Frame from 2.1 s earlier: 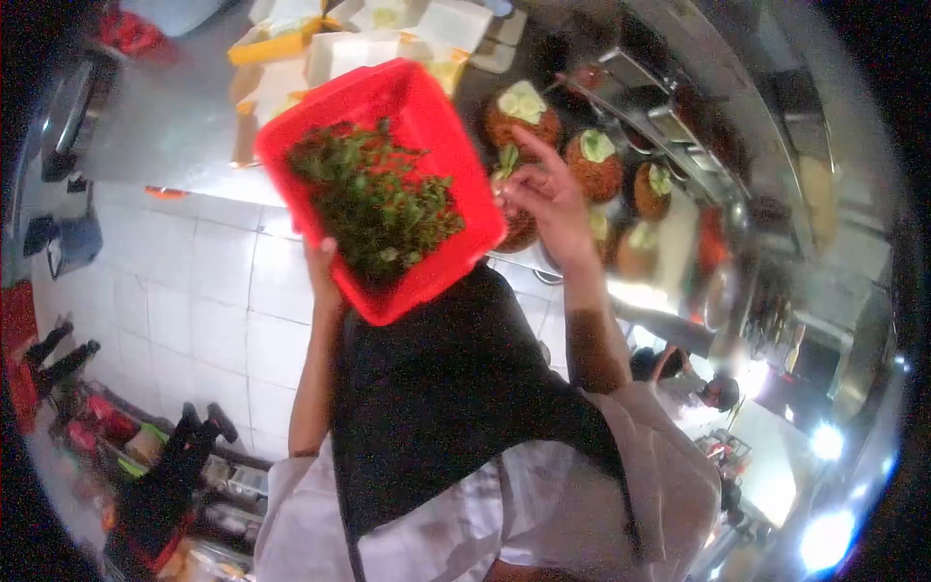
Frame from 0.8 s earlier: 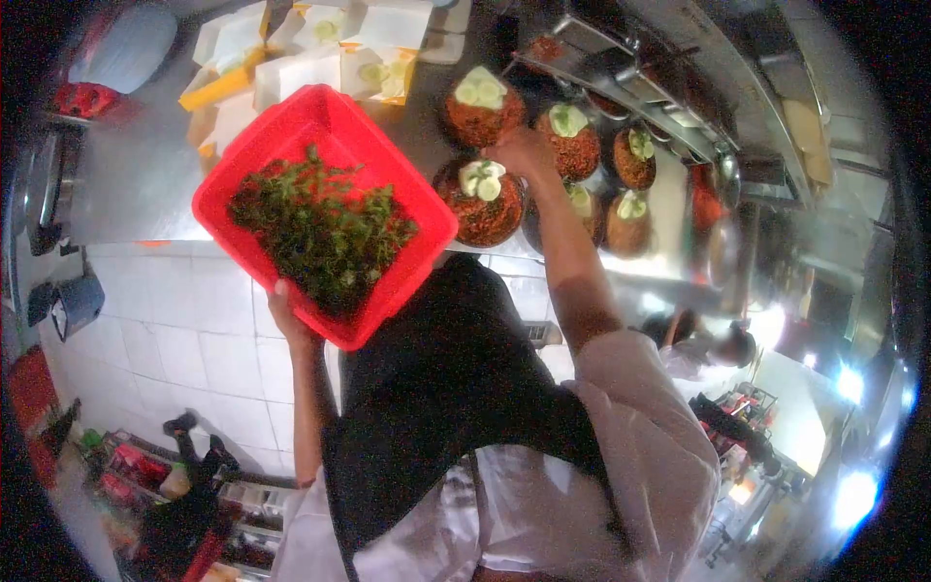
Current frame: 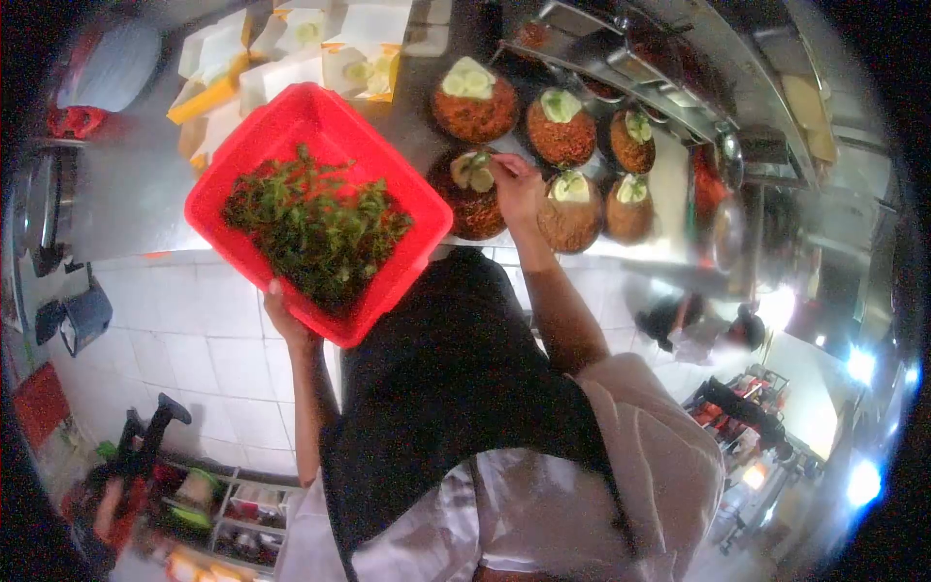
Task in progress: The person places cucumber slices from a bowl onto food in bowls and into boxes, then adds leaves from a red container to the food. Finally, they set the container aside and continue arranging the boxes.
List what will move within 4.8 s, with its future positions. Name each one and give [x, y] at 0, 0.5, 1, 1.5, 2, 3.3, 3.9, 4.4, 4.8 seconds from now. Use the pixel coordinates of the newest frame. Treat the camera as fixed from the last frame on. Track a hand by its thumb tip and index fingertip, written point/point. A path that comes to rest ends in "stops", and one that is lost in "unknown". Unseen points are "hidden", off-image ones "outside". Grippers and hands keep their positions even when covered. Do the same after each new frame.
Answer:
red plastic container of leaves: [319, 212] [321, 217] [322, 213] [334, 208] [356, 206] [376, 190] [381, 189] [372, 192] [349, 208]
green herb sprig: hidden hidden hidden hidden hidden hidden hidden [411, 167] [476, 77]
left hand: [270, 277]/[283, 252] [273, 283]/[288, 260] [273, 280]/[286, 254] [292, 268]/[291, 251] [322, 262]/[294, 226] [328, 248]/[328, 214] [347, 246]/[320, 217] [336, 253]/[310, 220] [309, 269]/[307, 235]
right hand: [489, 160]/[493, 156] [491, 170]/[503, 164] [495, 191]/[500, 165] [476, 169]/[481, 152] [363, 164]/[367, 150] [450, 159]/[432, 130] [442, 169]/[419, 128] [424, 171]/[420, 157] [491, 70]/[487, 72]

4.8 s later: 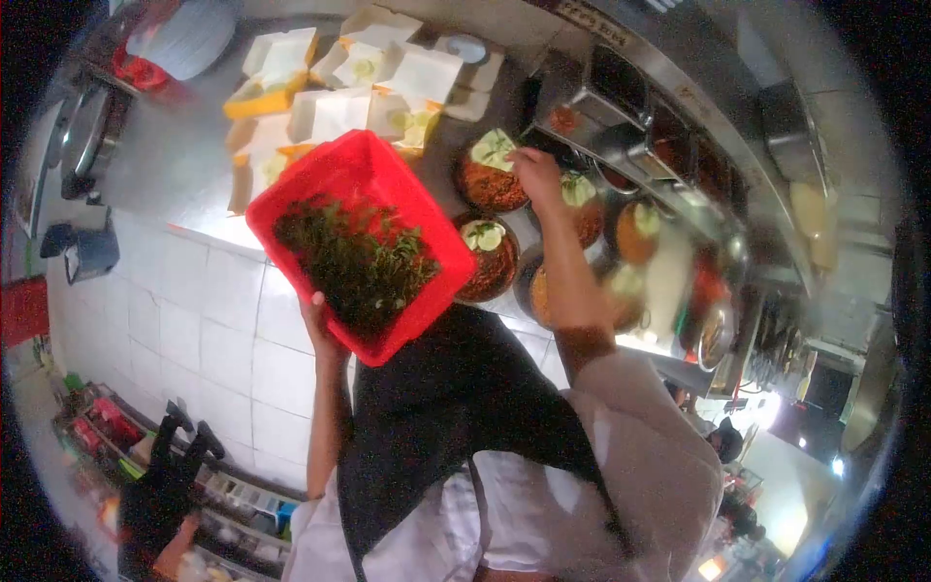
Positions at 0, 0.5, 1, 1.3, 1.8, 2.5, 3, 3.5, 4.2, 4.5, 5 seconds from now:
red plastic container of leaves: [361, 247] [357, 251] [364, 243] [377, 242] [375, 250] [338, 253] [354, 254] [352, 260] [710, 236] [769, 110] [756, 79]
green herb sprig: hidden hidden hidden hidden [391, 179] [491, 151] [490, 148] [495, 141] [501, 146] stops
left hand: [314, 291]/[319, 260] [310, 300]/[321, 272] [324, 291]/[307, 254] [339, 289]/[316, 246] [338, 297]/[313, 253] [296, 310]/[304, 278] [313, 309]/[315, 275] [310, 316]/[315, 282] [643, 161]/[628, 140] [673, 31]/[659, 49] [343, 381]/[334, 379]
right hand: [516, 147]/[512, 148] [491, 150]/[501, 154] [480, 156]/[485, 154] [381, 199]/[380, 181] [409, 183]/[404, 178] [495, 156]/[497, 146] [488, 155]/[504, 147] [500, 139]/[515, 143] [715, 423]/[696, 357] [842, 213]/[815, 197] [838, 185]/[845, 173]

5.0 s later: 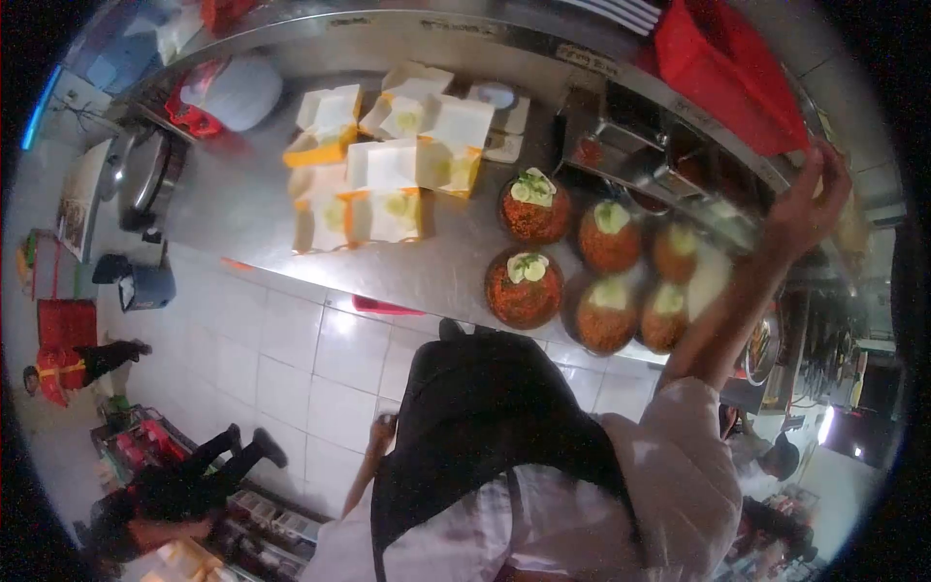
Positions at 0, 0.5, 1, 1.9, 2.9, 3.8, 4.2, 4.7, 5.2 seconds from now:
red plastic container of leaves: [732, 76] [726, 98] [751, 91] [460, 262] [215, 336] [243, 210] [237, 198] [239, 197] [250, 200]
green herb sprig: hidden hidden hidden hidden [219, 307] [444, 149] stops
left hand: [400, 411]/[392, 410] [410, 387]/[406, 384] [410, 376]/[408, 371] [329, 281]/[394, 243] [214, 355]/[220, 328] [219, 264]/[241, 251] [215, 251]/[236, 241] [227, 235]/[236, 220] [233, 228]/[243, 210]
right hand: [825, 151]/[831, 138] [764, 76]/[765, 70] [756, 269]/[770, 243] [540, 421]/[517, 399] [222, 315]/[219, 299] [445, 167]/[456, 144] [445, 161]/[454, 140] [283, 208]/[284, 189] [319, 142]/[322, 142]

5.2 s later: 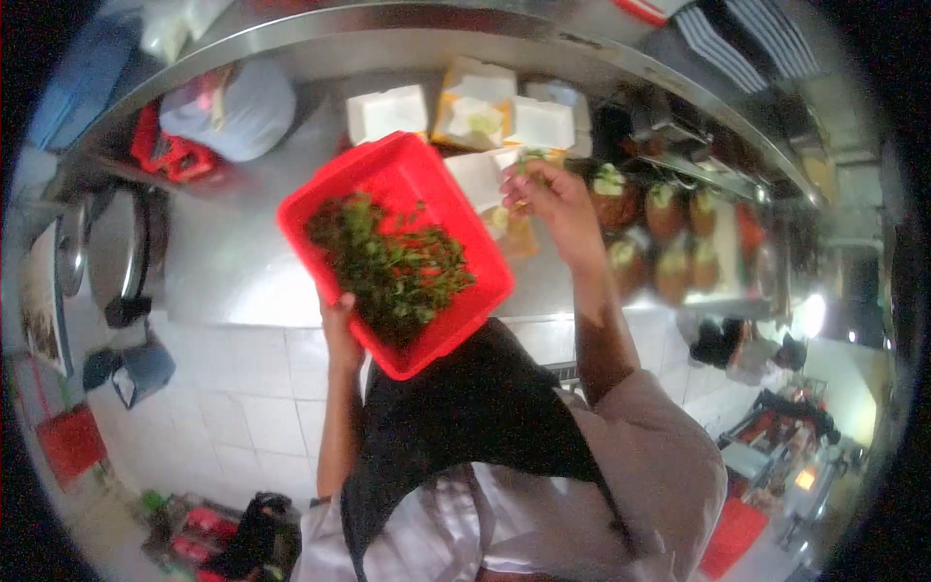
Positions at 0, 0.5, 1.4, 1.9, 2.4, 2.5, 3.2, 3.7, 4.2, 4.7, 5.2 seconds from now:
red plastic container of leaves: [396, 253] [378, 256] [384, 258] [327, 273] [355, 268] [357, 268] [338, 282] [337, 284] [305, 297] [325, 288] [326, 284]
green herb sprig: [527, 163] [560, 160] hidden hidden hidden hidden hidden hidden hidden hidden hidden
green herb sprig: hidden hidden [469, 214] [511, 213] [510, 213] stops
green herb sprig: hidden hidden hidden hidden hidden hidden hidden hidden hidden [361, 277] [371, 257]
left hand: [348, 292]/[331, 263] [325, 300]/[330, 280] [336, 298]/[332, 276] [280, 323]/[294, 300] [305, 310]/[311, 293] [312, 308]/[315, 292] [305, 325]/[288, 294] [298, 332]/[287, 307] [270, 347]/[267, 324] [292, 335]/[280, 306] [289, 330]/[278, 301]
right hand: [519, 174]/[509, 171] [573, 153]/[573, 144] [488, 203]/[482, 199] [525, 206]/[528, 197] [520, 213]/[528, 197] [522, 207]/[528, 191] [394, 271]/[394, 261] [411, 220]/[406, 227] [404, 247]/[398, 235] [357, 270]/[357, 261] [375, 248]/[375, 245]

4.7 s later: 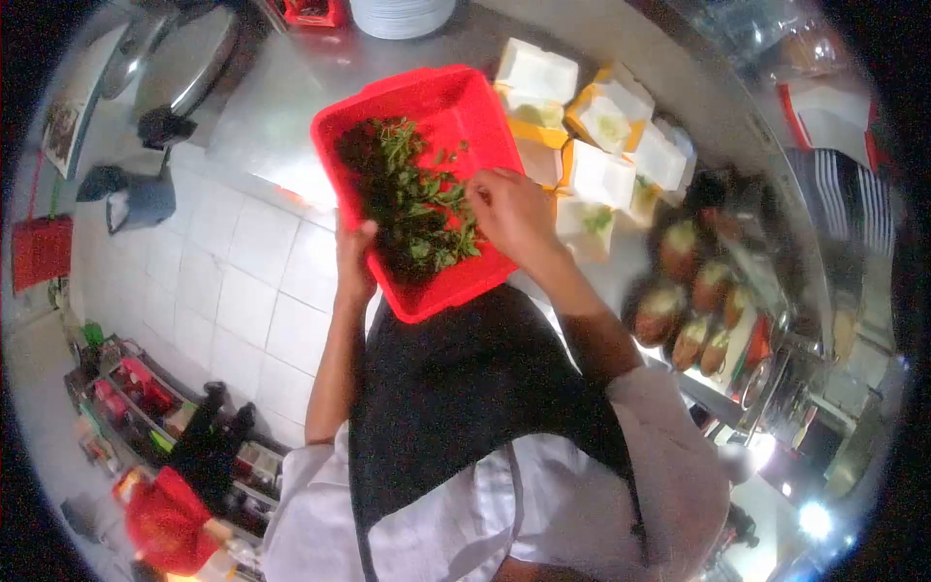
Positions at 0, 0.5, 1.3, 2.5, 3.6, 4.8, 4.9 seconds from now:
red plastic container of leaves: [425, 192] [428, 189] [386, 197] [435, 196] [444, 193] [453, 187] [445, 190]
green herb sprig: [468, 201] [506, 187] [536, 111] stops
green herb sprig: hidden hidden hidden hidden hidden [575, 161] [619, 125]
left hand: [368, 221]/[360, 187] [368, 215]/[360, 181] [323, 233]/[336, 211] [376, 219]/[370, 181] [385, 216]/[376, 182] [390, 211]/[389, 182] [381, 217]/[382, 191]
right hand: [474, 191]/[476, 183] [521, 181]/[517, 179] [577, 91]/[584, 87] [485, 188]/[487, 175] [522, 193]/[520, 197] [588, 173]/[580, 164] [626, 143]/[624, 132]

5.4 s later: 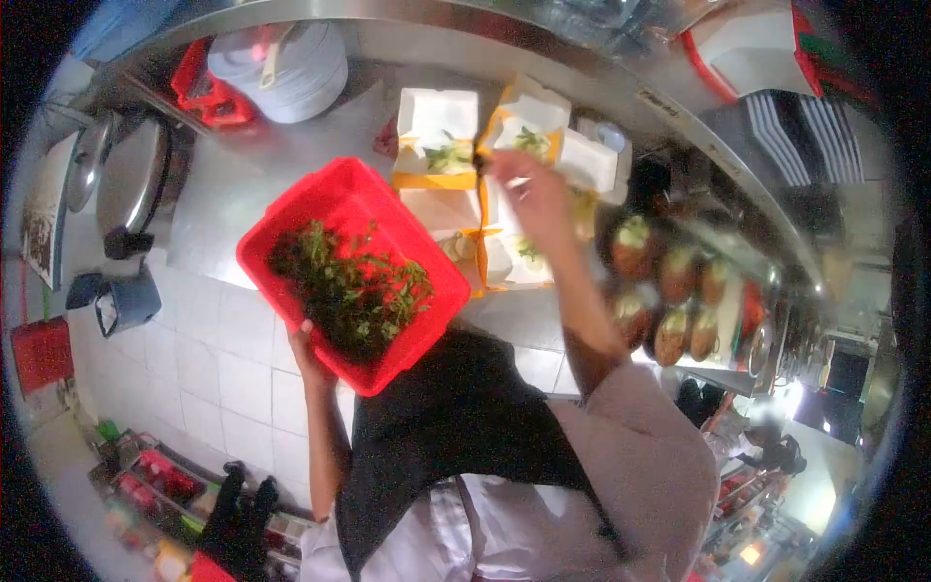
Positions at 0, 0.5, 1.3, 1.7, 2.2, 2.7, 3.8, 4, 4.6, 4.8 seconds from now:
red plastic container of leaves: [354, 274] [357, 279] [352, 296] [316, 301] [313, 304] [322, 307] [784, 389] [834, 309] [835, 229] [852, 260]
green herb sprig: hidden hidden [387, 288] [483, 241] [459, 268] [451, 256] [461, 254] stops
left hand: [300, 318]/[309, 295] [311, 327]/[298, 289] [297, 346]/[288, 304] [264, 354]/[277, 334] [261, 356]/[276, 331] [268, 355]/[283, 335] [748, 356]/[744, 333] [695, 370]/[694, 372] [754, 303]/[765, 314] [765, 323]/[775, 341]
right hand: [491, 183]/[486, 167] [382, 318]/[383, 308] [393, 272]/[389, 273] [498, 227]/[494, 228] [460, 274]/[470, 259] [464, 256]/[467, 251] [761, 456]/[767, 454] [829, 362]/[817, 361] [854, 267]/[866, 277] [868, 313]/[874, 304]

